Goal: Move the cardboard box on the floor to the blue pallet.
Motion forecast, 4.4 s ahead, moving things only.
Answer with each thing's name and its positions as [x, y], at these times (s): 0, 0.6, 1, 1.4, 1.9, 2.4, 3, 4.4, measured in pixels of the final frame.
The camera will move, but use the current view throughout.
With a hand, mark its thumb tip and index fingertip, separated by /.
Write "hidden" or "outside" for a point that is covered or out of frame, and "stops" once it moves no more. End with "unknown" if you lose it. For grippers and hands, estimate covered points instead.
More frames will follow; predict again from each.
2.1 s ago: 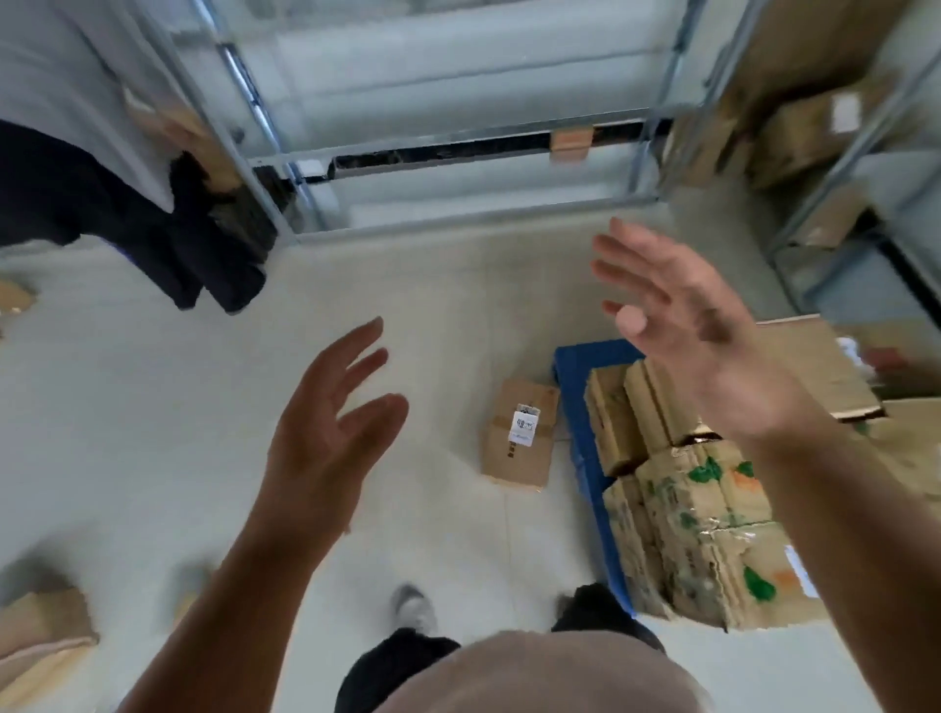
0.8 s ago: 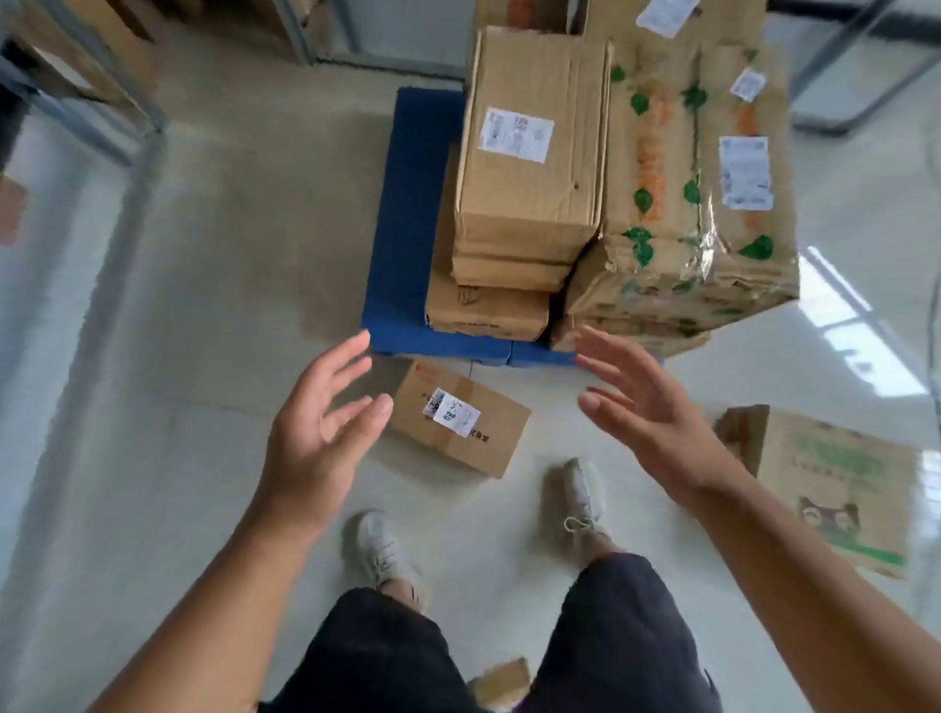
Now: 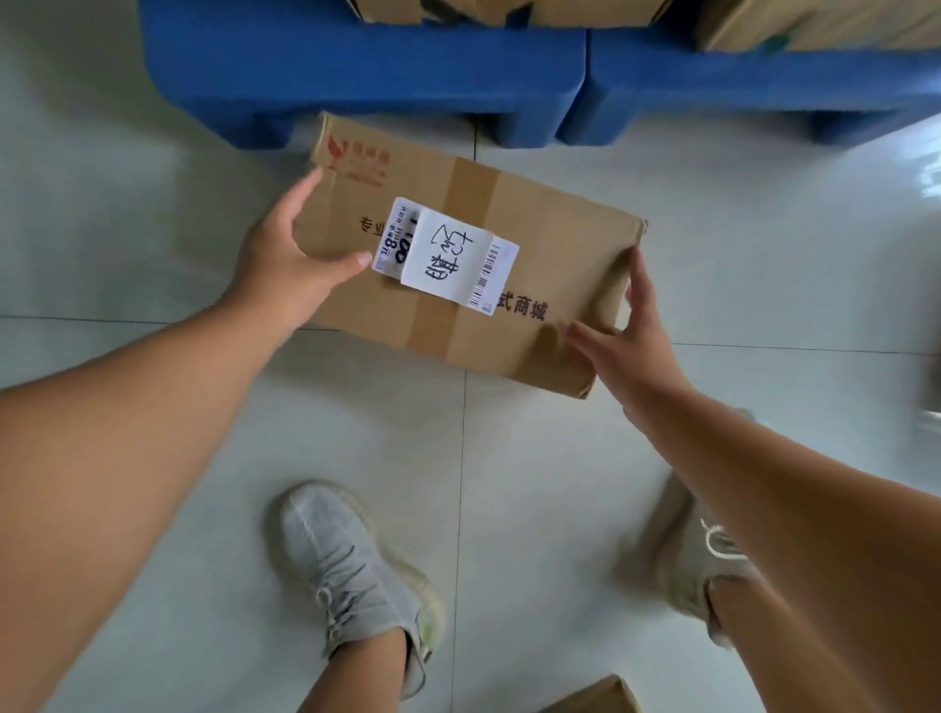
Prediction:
long cardboard box with red logo and handwritten label: [468, 262] [812, 188] hidden hidden hidden hidden hidden hidden
left hand: [369, 253]/[318, 166] [498, 285]/outside unknown
right hand: [565, 322]/[635, 242] outside unknown

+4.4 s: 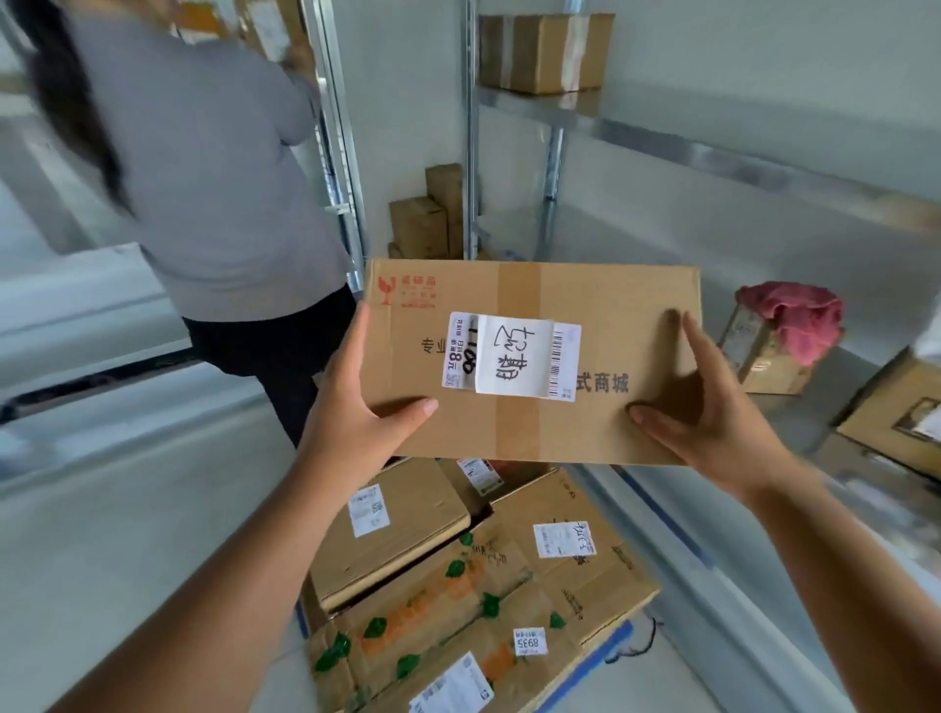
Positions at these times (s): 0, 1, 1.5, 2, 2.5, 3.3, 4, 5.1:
long cardboard box with red logo and handwritten label: [531, 362] [531, 391] [506, 430] [500, 450] [502, 448] [560, 440] hidden hidden
left hand: [428, 402]/[363, 302] [493, 427]/[446, 381] [485, 458]/[440, 422] [483, 474]/[448, 450] [482, 470]/[454, 447] [521, 469]/[465, 421] unknown
right hand: [637, 417]/[685, 316] [580, 391]/[582, 350] [547, 423]/[543, 390] [537, 441]/[538, 414] [536, 437]/[536, 406] [568, 457]/[541, 386] outside/[591, 681] unknown

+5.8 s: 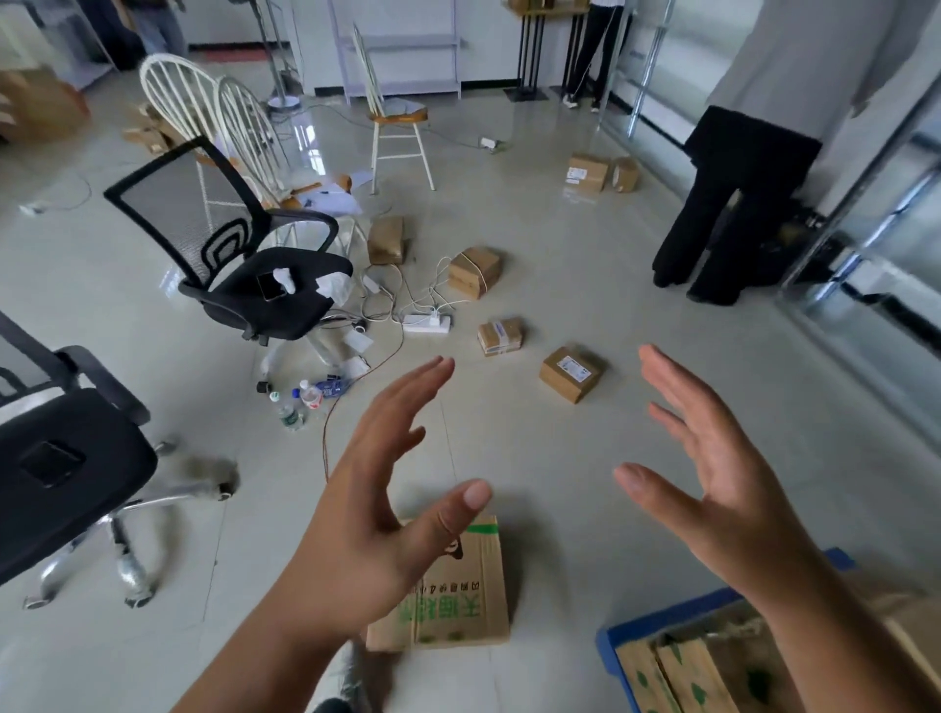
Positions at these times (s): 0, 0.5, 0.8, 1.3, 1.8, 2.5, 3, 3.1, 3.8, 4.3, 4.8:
small cardboard box with handwriting on white shipping label: [570, 372] [570, 372] [570, 372] [570, 372] [570, 372] [570, 372] [571, 375] [573, 375] [679, 323] [770, 216] [912, 207]
left hand: [480, 481]/[449, 370] [439, 229]/[448, 189] [537, 198]/[537, 166] [611, 167]/[606, 149] [580, 159]/[589, 151] [576, 315]/[578, 306] [557, 370]/[559, 350] [559, 371]/[563, 351] [651, 310]/[672, 287] [718, 205]/[771, 161] [825, 181]/outside
right hand: [624, 477]/[648, 357] [522, 260]/[565, 203] [592, 218]/[627, 181] [663, 176]/[684, 155] [624, 163]/[656, 155] [600, 327]/[617, 320] [572, 380]/[598, 377] [574, 381]/[598, 377] [667, 332]/[712, 320] [727, 221]/[808, 205] [820, 231]/outside

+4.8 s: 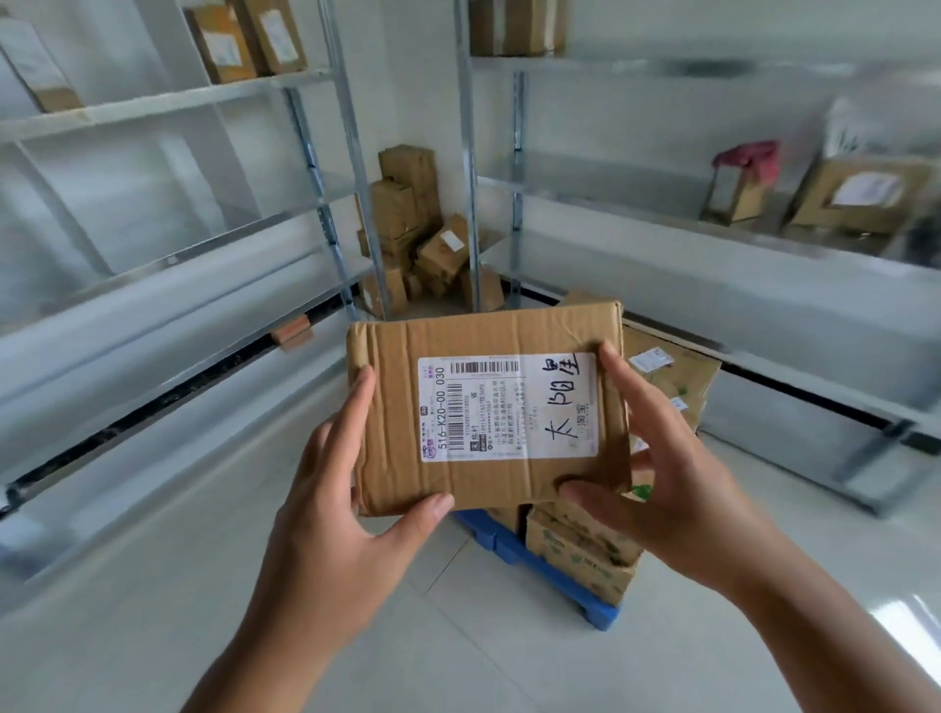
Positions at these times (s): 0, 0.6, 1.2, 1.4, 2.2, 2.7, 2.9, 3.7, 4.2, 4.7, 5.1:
small cardboard box with handwriting on white shipping label: [488, 407] [599, 310] [712, 297] [758, 289] [785, 244] [821, 228] [829, 248] [729, 305] [652, 339] [647, 349] [651, 353]
left hand: [443, 519]/[366, 375] [553, 347]/[508, 247] [671, 315]/[646, 235] [722, 304]/[698, 231] [758, 260]/[735, 200] [822, 248]/[802, 190] [834, 267]/[825, 207] [750, 314]/[711, 286] [675, 346]/[639, 333] [670, 354]/[638, 345] [671, 329]/[644, 331]
right hand: [572, 501]/[611, 344] [644, 367]/[704, 263] [751, 354]/[820, 261] [810, 338]/[872, 251] [842, 282]/[875, 206] [887, 249]/[894, 187] [891, 261]/[891, 203] [769, 295]/[746, 264] [684, 326]/[662, 305] [678, 338]/[661, 315] [686, 311]/[666, 300]

